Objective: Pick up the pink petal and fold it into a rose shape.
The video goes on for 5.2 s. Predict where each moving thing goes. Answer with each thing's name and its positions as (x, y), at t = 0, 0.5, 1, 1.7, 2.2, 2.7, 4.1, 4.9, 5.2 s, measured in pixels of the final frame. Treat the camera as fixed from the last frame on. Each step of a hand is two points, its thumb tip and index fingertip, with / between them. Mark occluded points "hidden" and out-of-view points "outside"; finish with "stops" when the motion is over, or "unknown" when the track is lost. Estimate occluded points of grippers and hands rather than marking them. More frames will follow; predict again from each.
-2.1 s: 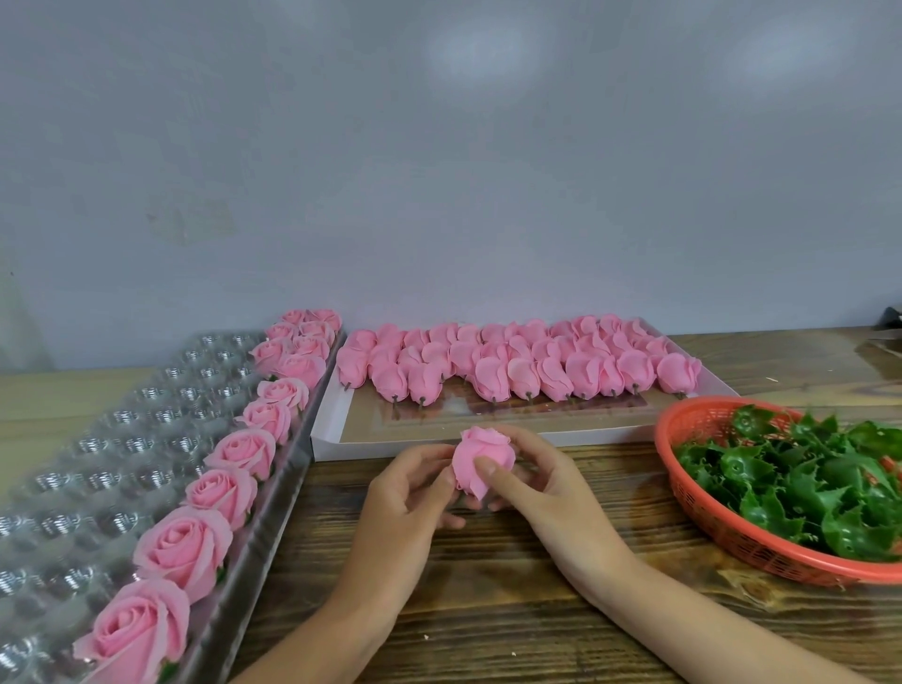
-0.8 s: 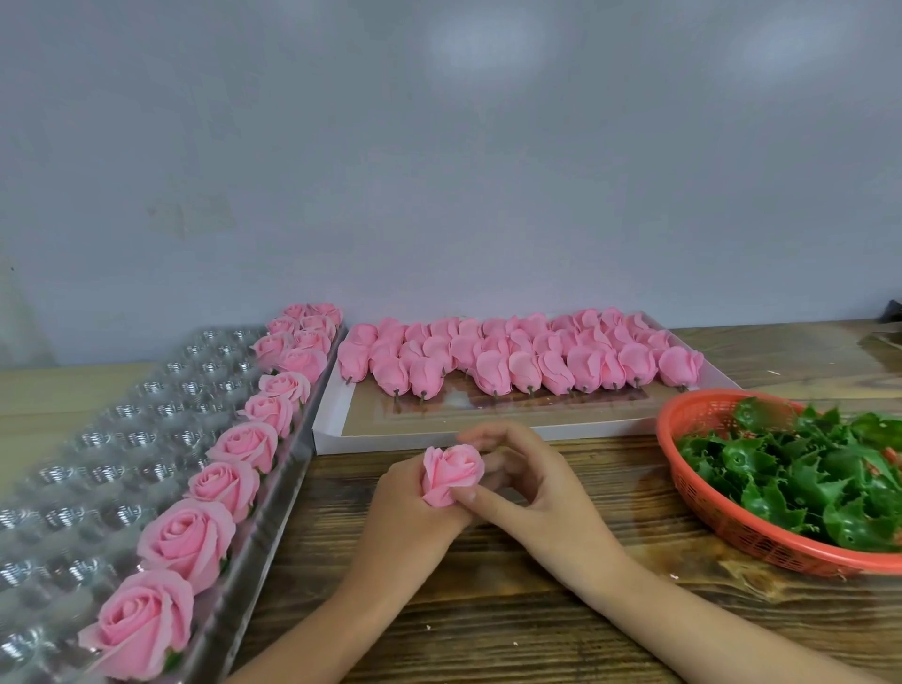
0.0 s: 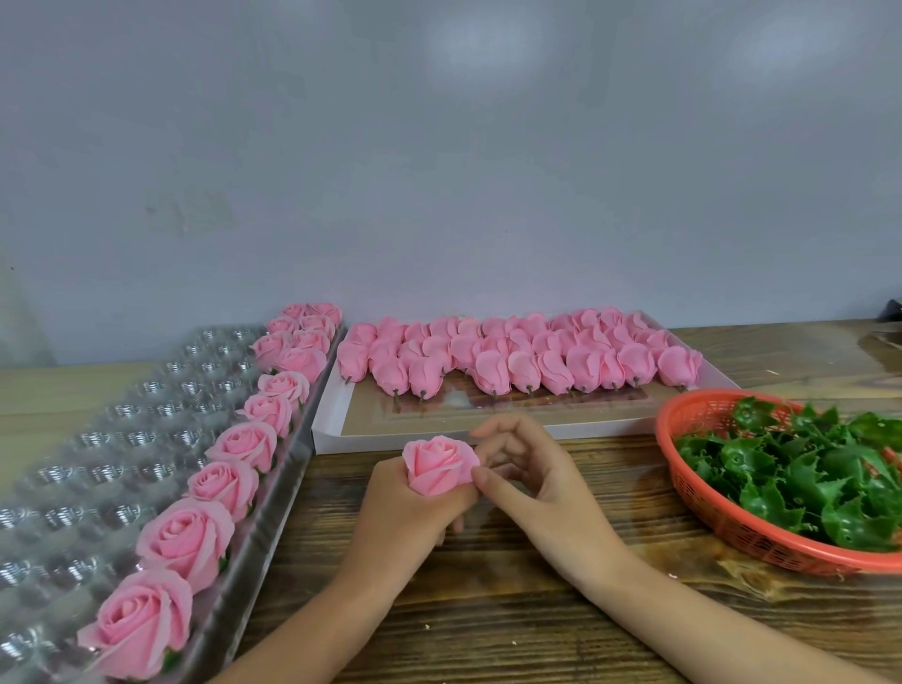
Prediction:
pink artificial rose: (440, 465) (449, 477) (451, 486) (466, 499) (472, 504) (465, 504) stops
left hand: (483, 474)/(478, 511) (457, 504)/(479, 489) (477, 493)/(475, 515) (487, 503)/(490, 527) (492, 496)/(480, 504) (492, 507)/(479, 519) (495, 497)/(485, 493) (491, 504)/(490, 497) (492, 505)/(485, 506)
right hand: (470, 471)/(469, 443) (435, 518)/(444, 449) (453, 494)/(443, 466) (451, 505)/(442, 494) (450, 498)/(464, 491) (449, 499)/(443, 496) (443, 499)/(455, 502) (444, 513)/(448, 486) (441, 509)/(449, 491)

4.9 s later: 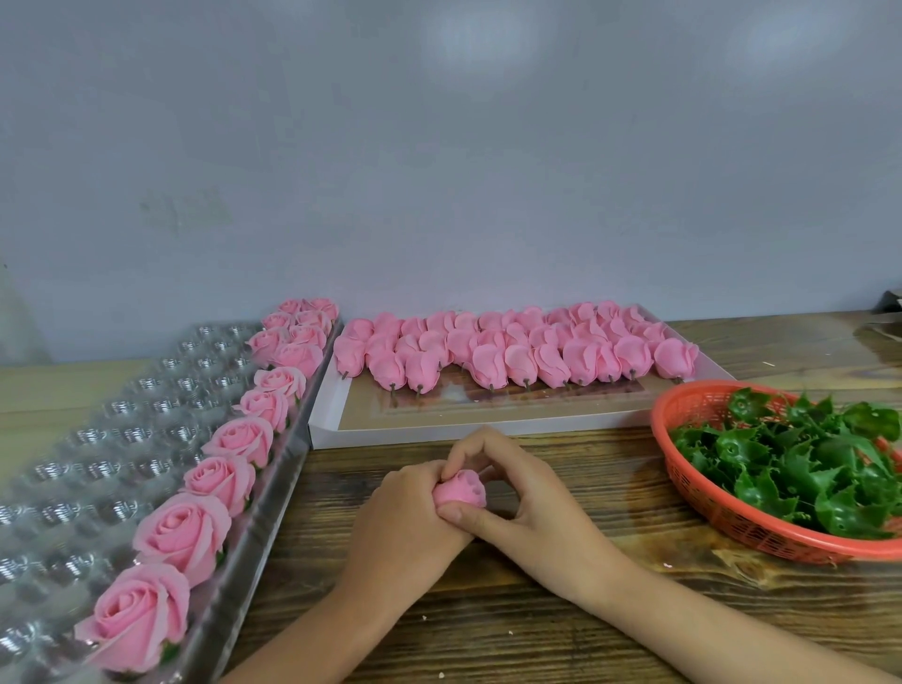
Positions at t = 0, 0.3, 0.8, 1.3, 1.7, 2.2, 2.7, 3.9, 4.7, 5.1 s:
left hand: (487, 496)/(486, 490) (488, 497)/(481, 498) (487, 495)/(477, 507) (482, 495)/(471, 506) (487, 496)/(478, 500) (495, 493)/(492, 515) (489, 496)/(480, 518) (485, 490)/(483, 518) (483, 495)/(480, 518) (497, 496)/(490, 507)
right hand: (440, 506)/(444, 479) (437, 502)/(444, 484) (440, 494)/(451, 483) (438, 497)/(451, 469) (453, 483)/(453, 482) (447, 485)/(450, 488) (442, 497)/(448, 490) (438, 501)/(447, 503) (441, 507)/(444, 511) (449, 497)/(442, 473)

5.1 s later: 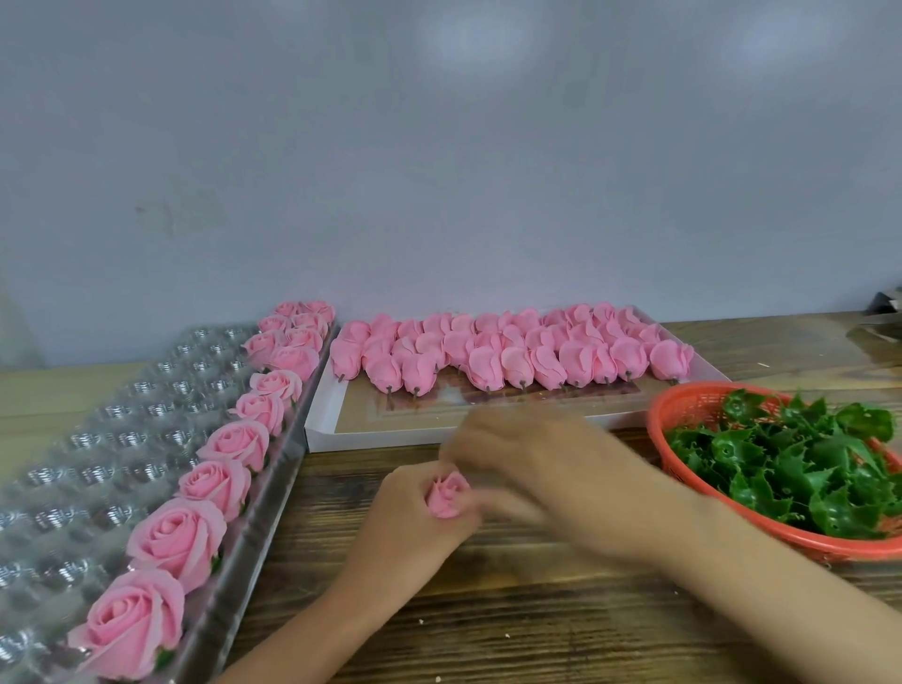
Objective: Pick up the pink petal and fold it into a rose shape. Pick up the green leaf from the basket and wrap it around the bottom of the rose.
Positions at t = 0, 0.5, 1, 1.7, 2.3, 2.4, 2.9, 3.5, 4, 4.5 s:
pink artificial rose: (448, 495) (440, 485) (440, 486) (407, 468) (441, 520) (446, 518) (439, 485) (435, 478) stops
green plastic leaf calyx: hidden (732, 447) (730, 443) (698, 360) hidden hidden hidden hidden hidden hidden
left hand: (494, 498)/(487, 510) (484, 480)/(467, 509) (483, 477)/(465, 505) (438, 441)/(449, 494) (479, 467)/(488, 515) (486, 466)/(495, 514) (475, 450)/(496, 466) (472, 447)/(496, 459) (459, 459)/(489, 455) (469, 452)/(491, 452)
right hand: (446, 500)/(439, 476) (729, 464)/(712, 436) (731, 446)/(712, 436) (688, 350)/(685, 352) (455, 513)/(452, 541) (448, 513)/(438, 538) (439, 518)/(417, 514) (450, 513)/(424, 514) (452, 509)/(420, 504) (443, 510)/(418, 493)

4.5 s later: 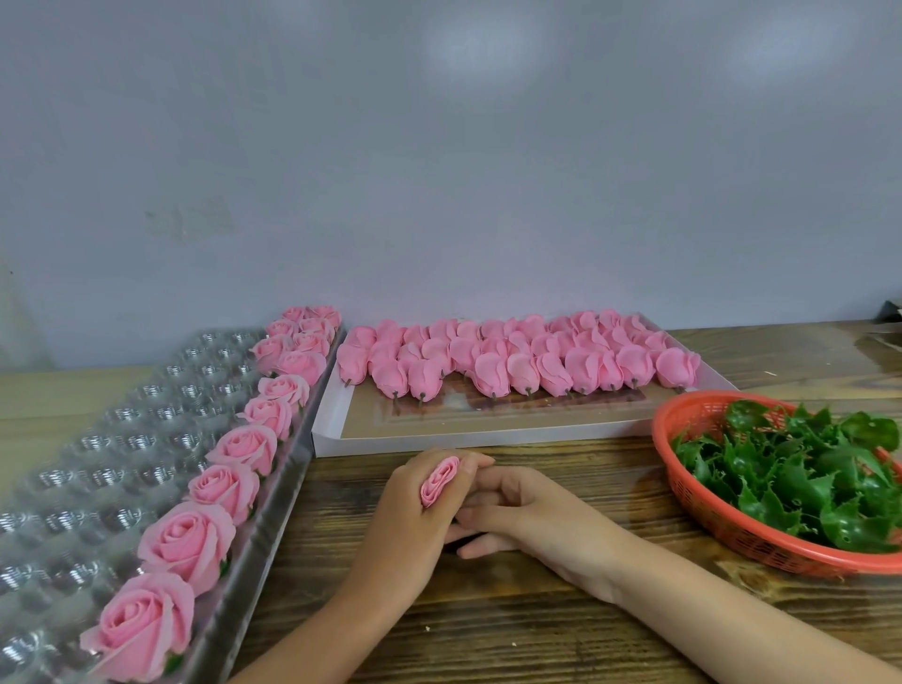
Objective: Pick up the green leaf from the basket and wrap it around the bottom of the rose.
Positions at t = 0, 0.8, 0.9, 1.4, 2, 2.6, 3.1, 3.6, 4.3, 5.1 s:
pink artificial rose: (440, 482) (445, 489) (446, 487) (447, 481) (457, 465) (448, 480) (462, 499) (478, 504) (447, 490) (454, 499)
left hand: (476, 459)/(498, 459) (471, 446)/(510, 449) (468, 445)/(510, 448) (473, 451)/(504, 463) (515, 497)/(495, 468) (476, 482)/(481, 484) (483, 513)/(482, 502) (504, 514)/(496, 490) (498, 497)/(491, 506) (505, 516)/(507, 528)
right hand: (450, 517)/(425, 499) (440, 546)/(446, 511) (441, 544)/(444, 509) (441, 522)/(434, 489) (457, 505)/(445, 473) (442, 513)/(432, 470) (440, 510)/(433, 493) (460, 497)/(466, 497) (482, 461)/(472, 442) (458, 483)/(450, 463)

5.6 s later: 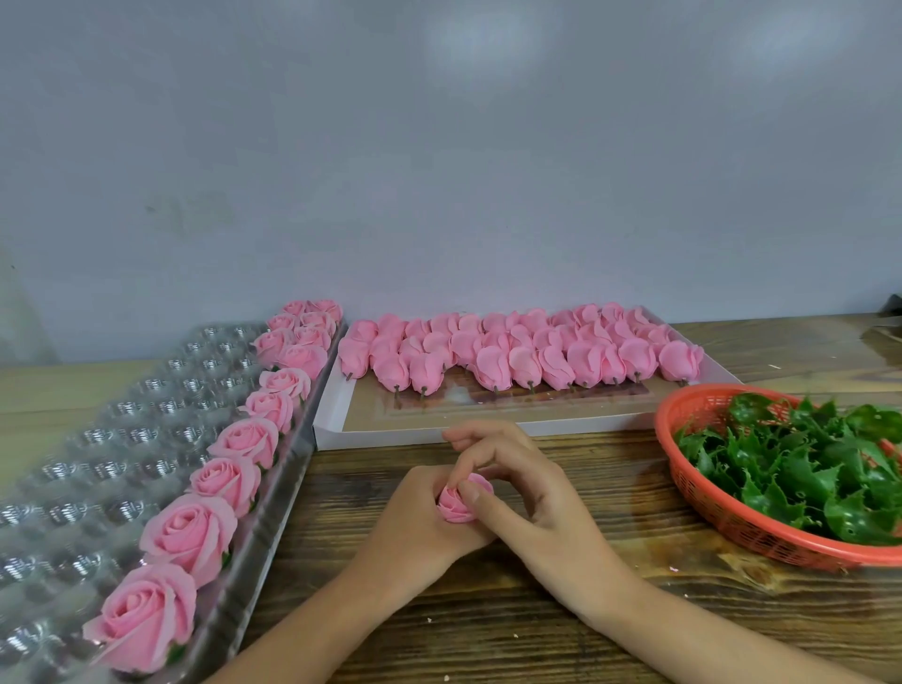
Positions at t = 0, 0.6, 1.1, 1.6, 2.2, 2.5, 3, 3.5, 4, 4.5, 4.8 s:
pink artificial rose: (464, 498) (468, 501) (463, 496) (450, 487) (439, 479) (447, 487) (456, 498) (471, 519) (482, 530) (457, 497) (447, 484)
left hand: (512, 514)/(493, 519) (506, 509)/(498, 526) (493, 519)/(479, 488) (507, 498)/(508, 494) (501, 487)/(494, 484) (507, 500)/(506, 492) (504, 511)/(501, 506) (521, 537)/(518, 517) (528, 547)/(522, 519) (514, 518)/(510, 500) (508, 499)/(509, 482)
right hand: (456, 481)/(446, 487) (434, 516)/(433, 507) (438, 501)/(435, 496) (443, 488)/(430, 465) (447, 493)/(437, 455) (465, 457)/(440, 451) (469, 461)/(436, 462) (462, 469)/(441, 464) (457, 467)/(446, 458) (463, 459)/(442, 463) (473, 450)/(444, 459)

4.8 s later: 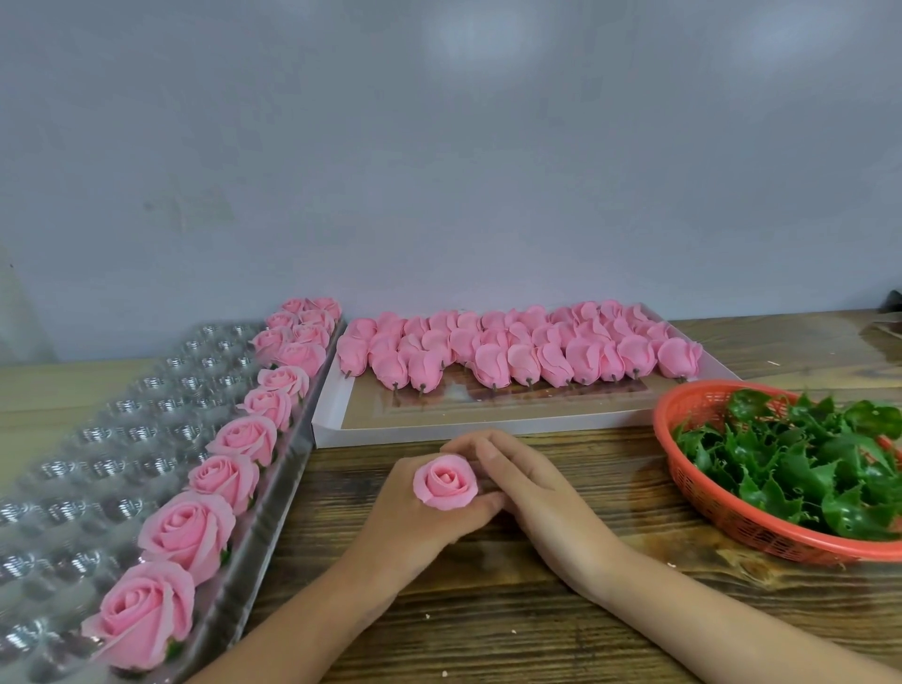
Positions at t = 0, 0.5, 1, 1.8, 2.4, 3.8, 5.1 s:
pink artificial rose: (445, 481) (436, 476) (449, 483) (466, 502) (459, 493) (464, 498) (426, 470)
left hand: (506, 496)/(507, 479) (499, 488)/(504, 478) (504, 500)/(505, 494) (499, 509)/(507, 501) (489, 518)/(485, 479) (508, 506)/(509, 520) (467, 474)/(461, 484)
right hand: (471, 448)/(443, 456) (459, 470)/(435, 447) (436, 505)/(427, 455) (430, 497)/(419, 467) (432, 513)/(428, 489) (432, 516)/(434, 496) (418, 499)/(434, 409)

